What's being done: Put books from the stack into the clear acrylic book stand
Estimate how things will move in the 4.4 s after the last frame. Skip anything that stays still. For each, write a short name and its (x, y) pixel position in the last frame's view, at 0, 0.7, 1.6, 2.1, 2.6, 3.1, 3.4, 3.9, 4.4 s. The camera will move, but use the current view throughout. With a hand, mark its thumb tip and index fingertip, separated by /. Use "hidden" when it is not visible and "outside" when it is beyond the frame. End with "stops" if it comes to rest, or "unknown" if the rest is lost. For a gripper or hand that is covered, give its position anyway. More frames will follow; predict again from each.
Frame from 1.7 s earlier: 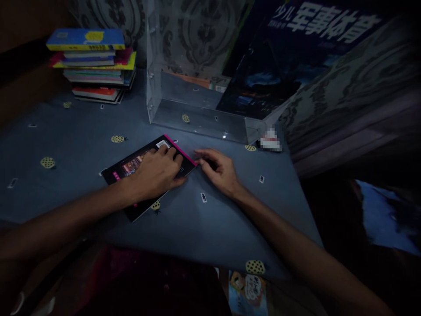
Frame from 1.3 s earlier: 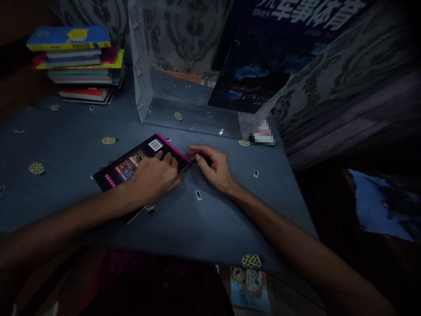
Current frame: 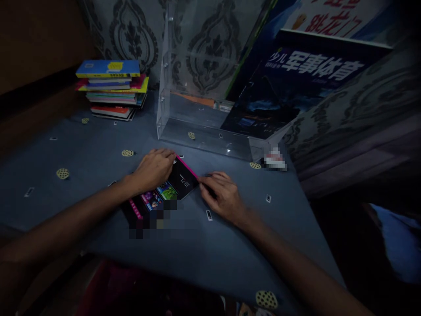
small black and purple magazine with pink trim: (156, 190) (158, 189) (154, 187) (155, 176) (156, 173) (155, 175) (155, 174) (154, 172) (154, 176)
left hand: (171, 161)/(175, 159) (175, 168)/(189, 168) (177, 175)/(195, 176) (170, 159)/(184, 154) (167, 156)/(179, 150) (167, 156)/(179, 150) (166, 154)/(178, 148) (171, 178)/(182, 177) (169, 212)/(179, 192)
right hand: (201, 184)/(194, 184) (198, 187)/(192, 188) (194, 191)/(189, 190) (187, 176)/(180, 165) (183, 175)/(174, 165) (161, 216)/(158, 205) (168, 211)/(161, 203) (176, 208)/(169, 203) (186, 198)/(173, 184)

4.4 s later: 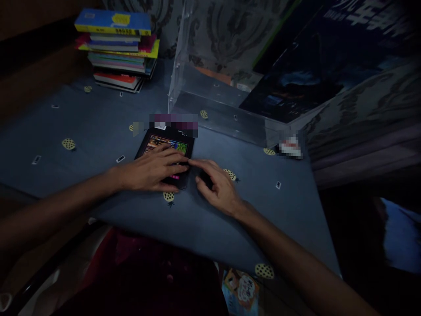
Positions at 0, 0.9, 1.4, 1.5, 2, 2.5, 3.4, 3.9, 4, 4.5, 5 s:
left hand: (177, 190)/(189, 171) (179, 185)/(184, 176) (178, 186)/(184, 176) (178, 188)/(184, 176) (178, 190)/(184, 178) (174, 188)/(183, 180) (134, 184)/(146, 179) (162, 197)/(174, 188) (166, 197)/(178, 188) (174, 191)/(182, 190) (191, 141)/(195, 136)
right hand: (197, 177)/(185, 162) (193, 180)/(180, 173) (196, 181)/(181, 183) (194, 184)/(180, 187) (190, 194)/(176, 196) (189, 198)/(177, 201) (191, 197)/(176, 199) (192, 195)/(177, 198) (192, 195)/(178, 197) (197, 194)/(181, 193) (197, 198)/(181, 197)

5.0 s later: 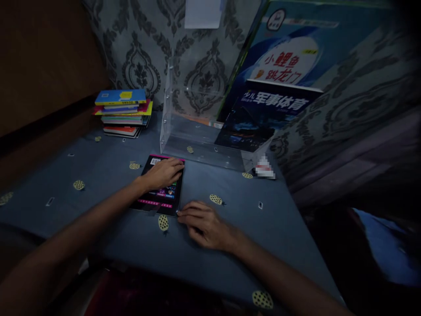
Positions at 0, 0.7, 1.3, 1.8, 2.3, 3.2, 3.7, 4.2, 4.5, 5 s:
small black and purple magazine with pink trim: (159, 183) (160, 182) (159, 185) (160, 182) (145, 186) (147, 184) stops
left hand: (181, 173)/(184, 169) (173, 166)/(180, 168) (165, 161)/(168, 164) (178, 168)/(183, 165) (180, 183)/(175, 175) (179, 179)/(174, 177) (172, 174)/(174, 173) (169, 171)/(175, 167) (153, 161)/(161, 158) (152, 161)/(160, 155)
right hand: (187, 224)/(174, 224) (187, 171)/(178, 165) (187, 171)/(179, 165) (189, 171)/(181, 163) (192, 179)/(183, 170) (192, 182)/(178, 172) (191, 185)/(178, 175) (184, 180)/(175, 173) (183, 179)/(175, 172) (158, 168)/(153, 160)

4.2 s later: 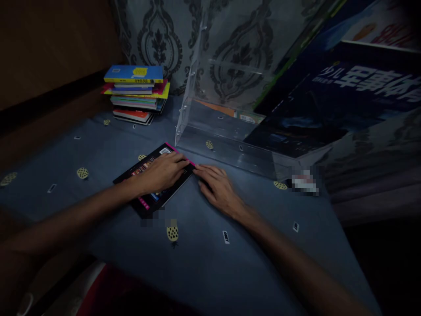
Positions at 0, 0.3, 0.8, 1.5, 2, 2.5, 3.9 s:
small black and purple magazine with pink trim: (155, 178) (157, 178) (153, 178) (156, 177) (157, 177) (156, 179) (169, 193)
left hand: (181, 168)/(189, 164) (164, 155)/(173, 152) (163, 154)/(172, 148) (163, 154)/(171, 148) (164, 154)/(171, 150) (164, 154)/(172, 149) (186, 177)/(193, 175)
right hand: (200, 182)/(189, 173) (198, 181)/(189, 172) (169, 163)/(163, 153) (180, 172)/(175, 159) (178, 198)/(171, 178) (147, 244)/(136, 225) (206, 235)/(198, 233)

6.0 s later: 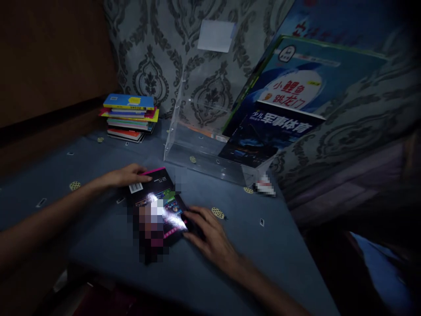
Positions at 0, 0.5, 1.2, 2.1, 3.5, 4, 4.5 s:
small black and purple magazine with pink trim: (157, 207) (193, 174) (176, 195) (178, 195) (177, 194) (176, 195) (174, 206)
left hand: (157, 180)/(150, 182) (157, 158)/(161, 156) (166, 180)/(172, 181) (197, 187)/(209, 192) (194, 203)/(208, 212) (185, 194)/(195, 189) (167, 188)/(169, 191)
right hand: (185, 233)/(182, 215) (228, 193)/(220, 186) (206, 218)/(198, 211) (210, 217)/(202, 210) (212, 230)/(204, 220) (210, 234)/(201, 223) (199, 191)/(196, 182)

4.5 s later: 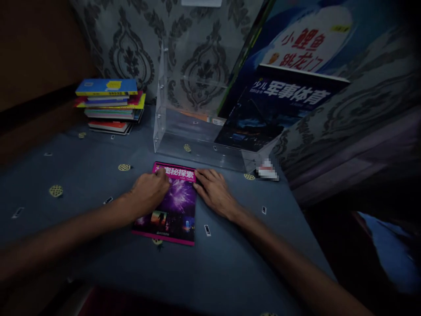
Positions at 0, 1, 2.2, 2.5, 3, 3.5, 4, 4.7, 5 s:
small black and purple magazine with pink trim: (168, 201) (159, 185) (160, 182) (160, 182) (160, 183) (159, 184) (160, 185) (157, 188) (156, 187)
left hand: (158, 183)/(161, 185) (165, 164)/(168, 163) (179, 165)/(188, 162) (184, 167)/(187, 163) (183, 176)/(188, 174) (181, 188)/(188, 187) (178, 203)/(188, 200) (174, 225)/(185, 207) (171, 219)/(182, 209)
right hand: (193, 183)/(190, 173) (184, 171)/(185, 160) (182, 183)/(182, 168) (182, 187)/(180, 175) (182, 196)/(178, 188) (179, 219)/(170, 208) (181, 229)/(168, 220) (182, 232)/(172, 224) (183, 229)/(169, 219)

